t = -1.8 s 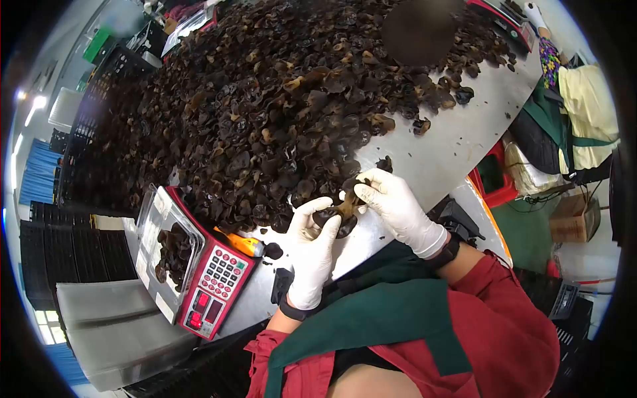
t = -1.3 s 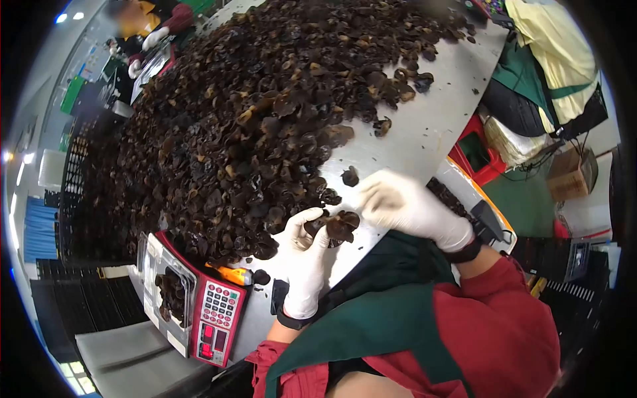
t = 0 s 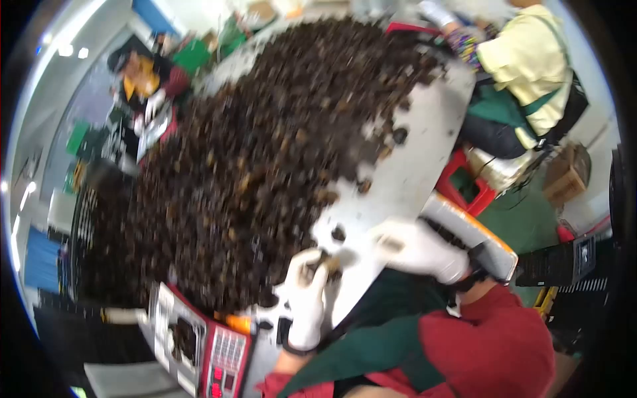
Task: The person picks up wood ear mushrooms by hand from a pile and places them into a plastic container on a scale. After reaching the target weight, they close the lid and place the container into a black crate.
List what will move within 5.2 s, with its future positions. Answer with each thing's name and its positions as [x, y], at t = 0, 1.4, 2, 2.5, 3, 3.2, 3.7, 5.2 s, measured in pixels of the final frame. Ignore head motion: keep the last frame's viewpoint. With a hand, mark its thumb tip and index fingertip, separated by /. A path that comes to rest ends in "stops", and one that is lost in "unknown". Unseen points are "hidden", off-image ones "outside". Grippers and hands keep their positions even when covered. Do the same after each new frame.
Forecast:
wood ear mushroom with tan stem: [320, 269] [277, 292] [277, 303] hidden hidden hidden hidden hidden
dark wood ear mushroom: hidden hidden hidden hidden hidden [275, 234] [273, 279] hidden
left hand: [327, 267]/[319, 254] [287, 295]/[266, 278] [290, 301]/[271, 285] [316, 329]/[309, 321] [299, 333]/[299, 326] [297, 333]/[297, 328] [294, 332]/[293, 326] [260, 305]/[253, 296]
right hand: [378, 250]/[372, 237] [418, 230]/[420, 222] [288, 300]/[275, 288] [329, 261]/[300, 227] [259, 264]/[258, 258] [268, 234]/[265, 228] [280, 274]/[264, 270] [389, 259]/[362, 245]

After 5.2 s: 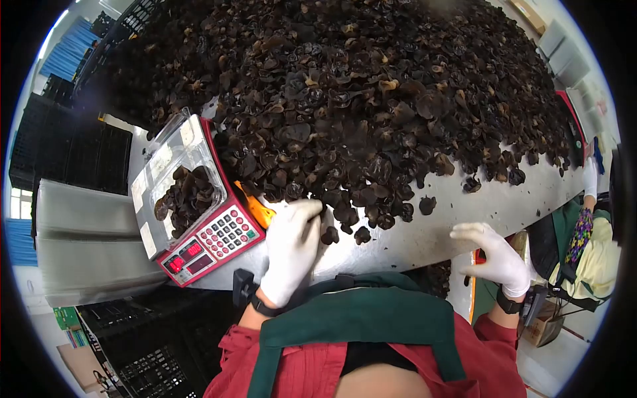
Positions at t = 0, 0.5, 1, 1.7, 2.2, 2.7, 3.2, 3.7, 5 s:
brown wood ear mushroom: hidden hidden hidden [334, 135] [150, 212] hidden hidden hidden hidden
left hand: [316, 218]/[319, 206] [356, 194]/[353, 187] [356, 279]/[362, 264] [163, 255]/[157, 246] [168, 233]/[136, 213] [170, 221]/[134, 194] [189, 214]/[174, 198] [174, 186]/[165, 182] [215, 286]/[219, 264]
right hand: [462, 272]/[454, 241] [457, 210]/[458, 195] [360, 202]/[350, 180] [323, 113]/[317, 112] [156, 220]/[149, 201] [179, 183]/[164, 160] [338, 233]/[316, 191] [336, 199]/[334, 196] [259, 152]/[253, 145]

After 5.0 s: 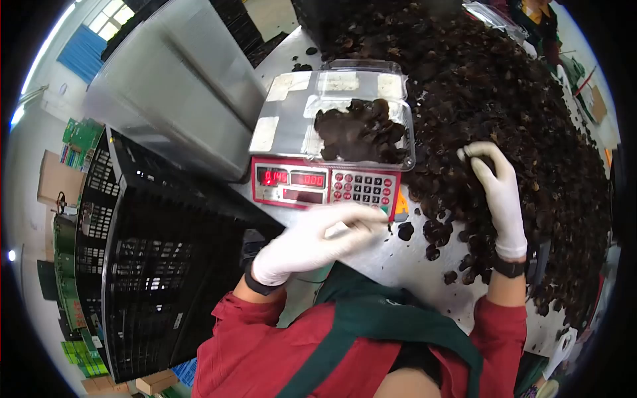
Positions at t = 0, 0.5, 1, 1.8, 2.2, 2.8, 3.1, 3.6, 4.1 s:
dark wood ear mushroom: [478, 164] [353, 123] hidden hidden hidden hidden hidden hidden hidden
brown wood ear mushroom: hidden hidden hidden hidden hidden hidden hidden [330, 129] [449, 301]
left hand: [363, 237]/[378, 219] [338, 129]/[324, 96] [359, 147]/[353, 94] [329, 122]/[326, 108] [321, 133]/[318, 114] [427, 294]/[450, 262] [420, 219]/[428, 209] [345, 131]/[345, 117] [433, 298]/[457, 289]
right hand: [475, 164]/[470, 154] [362, 152]/[347, 97] [390, 152]/[382, 105] [377, 147]/[362, 124] [386, 116]/[381, 106] [428, 272]/[421, 258] [499, 331]/[496, 333] [489, 339]/[493, 329] [453, 283]/[440, 270]

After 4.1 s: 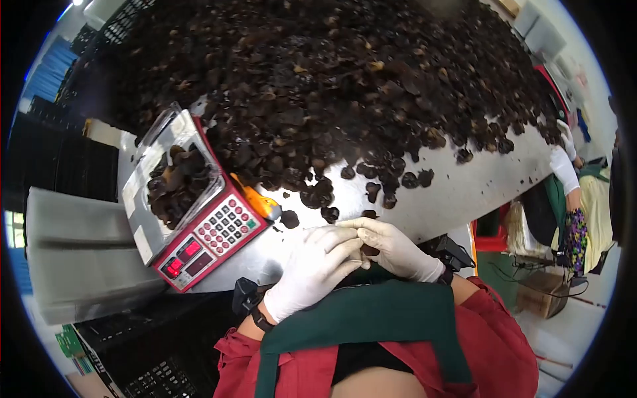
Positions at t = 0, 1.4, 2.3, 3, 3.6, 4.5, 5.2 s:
small wood ear mushroom: hidden hidden [339, 222] [339, 222] [280, 227] [177, 232] hidden
small wood ear mushroom: hidden hidden hidden [365, 217] [374, 218] [242, 164] [202, 242]
left hand: [349, 261]/[356, 240] [280, 228]/[276, 213] [132, 226]/[112, 214] [140, 245]/[128, 232] [336, 233]/[341, 221] [169, 234]/[169, 227] [215, 241]/[199, 226]
right hand: [359, 231]/[339, 229] [332, 203]/[330, 199] [340, 203]/[337, 200] [387, 209]/[382, 200] [362, 219]/[366, 215] [240, 177]/[234, 161] [217, 254]/[194, 226]

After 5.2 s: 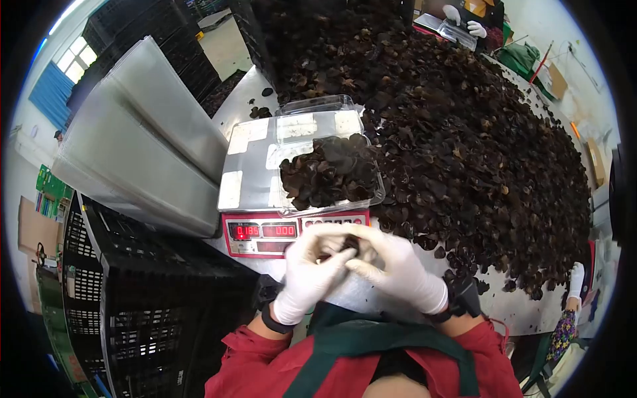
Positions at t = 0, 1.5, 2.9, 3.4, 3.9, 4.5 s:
clear plastic clamshell container: [326, 164] [320, 160] hidden [320, 180] [364, 278] [75, 356]
left hand: [350, 251]/[345, 229] [270, 121]/[271, 98] unknown
right hand: [350, 264]/[347, 228] [451, 197]/[430, 180] unknown

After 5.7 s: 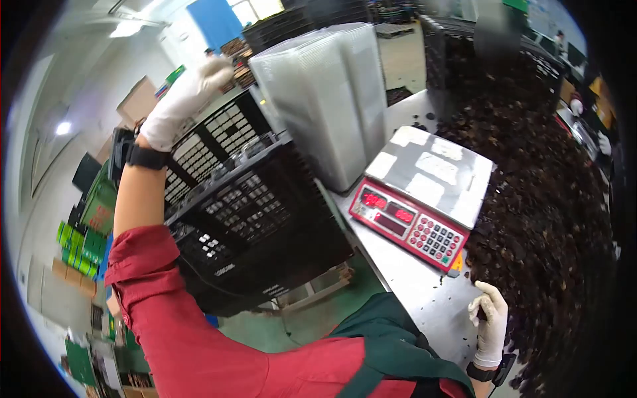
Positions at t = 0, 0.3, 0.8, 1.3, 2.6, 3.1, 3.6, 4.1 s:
clear plastic clamshell container: hidden hidden hidden [453, 145] [469, 191] stops
left hand: [234, 75]/[235, 68] [287, 48]/[283, 40] [533, 64]/[522, 37] [424, 182]/[424, 173] [437, 323]/[461, 317] [432, 317]/[449, 311] [440, 309]/[449, 307] [435, 308]/[445, 306]
right hand: [486, 295]/[479, 285] [475, 335]/[476, 319] [464, 342]/[461, 332] [461, 352]/[462, 338] [501, 363]/[519, 356] [502, 333]/[528, 326] [486, 326]/[523, 312] [489, 321]/[503, 319]

